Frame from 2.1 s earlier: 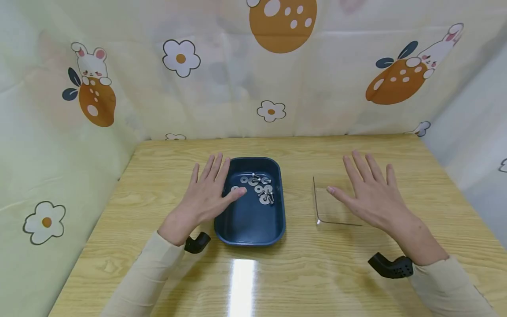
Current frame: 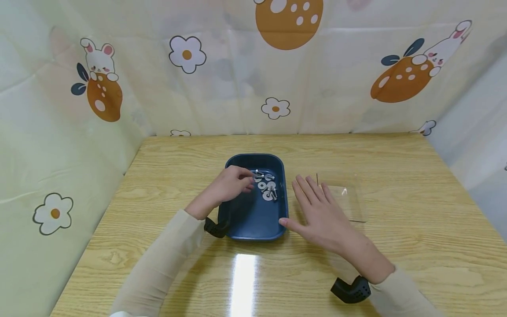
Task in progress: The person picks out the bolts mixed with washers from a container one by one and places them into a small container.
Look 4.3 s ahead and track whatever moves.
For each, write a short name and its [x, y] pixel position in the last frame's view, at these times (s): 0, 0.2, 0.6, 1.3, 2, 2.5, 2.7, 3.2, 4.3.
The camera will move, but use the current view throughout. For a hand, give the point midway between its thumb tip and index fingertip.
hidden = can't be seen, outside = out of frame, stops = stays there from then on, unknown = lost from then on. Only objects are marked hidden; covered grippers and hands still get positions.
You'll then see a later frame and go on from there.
small silver bolt: [268, 188] [268, 188] [268, 188] hidden hidden hidden hidden [267, 187] [277, 175]
left hand: [263, 177] [264, 178] [268, 179] [272, 185] [274, 190] [274, 189] [276, 186] [276, 182] [287, 169]

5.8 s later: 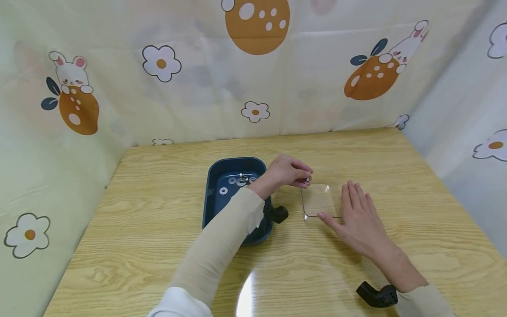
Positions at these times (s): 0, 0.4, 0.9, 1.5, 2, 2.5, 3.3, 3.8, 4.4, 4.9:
small silver bolt: [308, 180] [317, 185] [325, 187] [329, 198] stops
left hand: [317, 173] [327, 178] [331, 179] [332, 179] [323, 171] [307, 160] [276, 158] [261, 169] [259, 182] [263, 186]

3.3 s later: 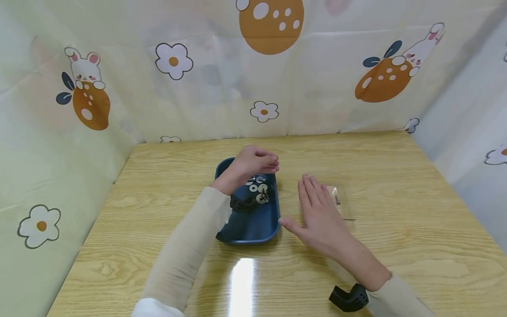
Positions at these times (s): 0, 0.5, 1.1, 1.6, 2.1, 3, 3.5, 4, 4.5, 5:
small silver bolt: hidden [263, 195] [263, 195] [263, 195] hidden hidden hidden [262, 192] [263, 190] [267, 185]
left hand: [285, 158] [269, 168] [267, 182] [270, 186] [271, 189] [272, 189] [270, 189] [272, 185] [273, 184] [278, 177]

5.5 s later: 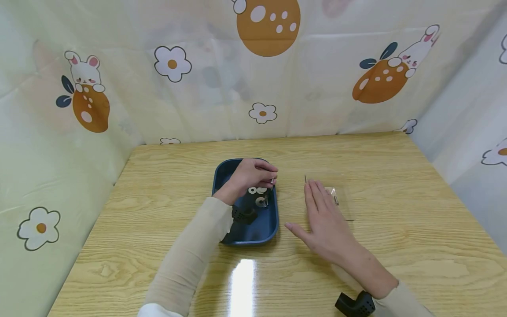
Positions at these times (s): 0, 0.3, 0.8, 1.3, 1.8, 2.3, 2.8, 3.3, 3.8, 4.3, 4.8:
small silver bolt: [273, 181] [281, 180] [298, 181] [309, 184] [318, 188] [325, 192] [330, 198] [333, 202] stops
left hand: [285, 172] [291, 171] [307, 173] [318, 176] [328, 180] [335, 185] [338, 192] [337, 193] [337, 184] [329, 173] [314, 167]
right hand: [303, 201] [314, 197] [333, 196] [346, 198] [347, 200] unknown

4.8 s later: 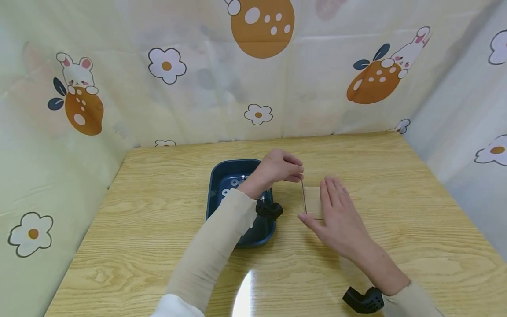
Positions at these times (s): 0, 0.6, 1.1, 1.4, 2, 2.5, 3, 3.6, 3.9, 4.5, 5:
left hand: [310, 167] [287, 166] [273, 169] [268, 175] [267, 193] [270, 200] stops

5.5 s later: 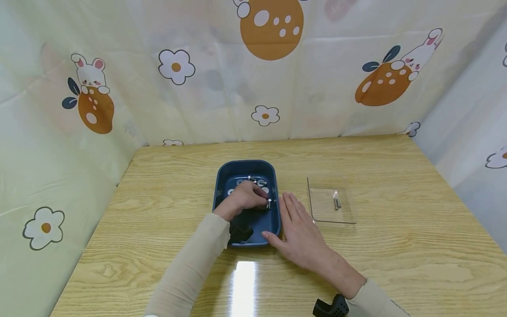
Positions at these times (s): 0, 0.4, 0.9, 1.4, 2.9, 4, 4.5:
small silver bolt: [266, 203] [265, 200] [268, 194] [271, 189] [306, 186] [329, 192] [332, 195]
left hand: [276, 199] [276, 194] [278, 190] [281, 184] [316, 181] [340, 185] [341, 188]

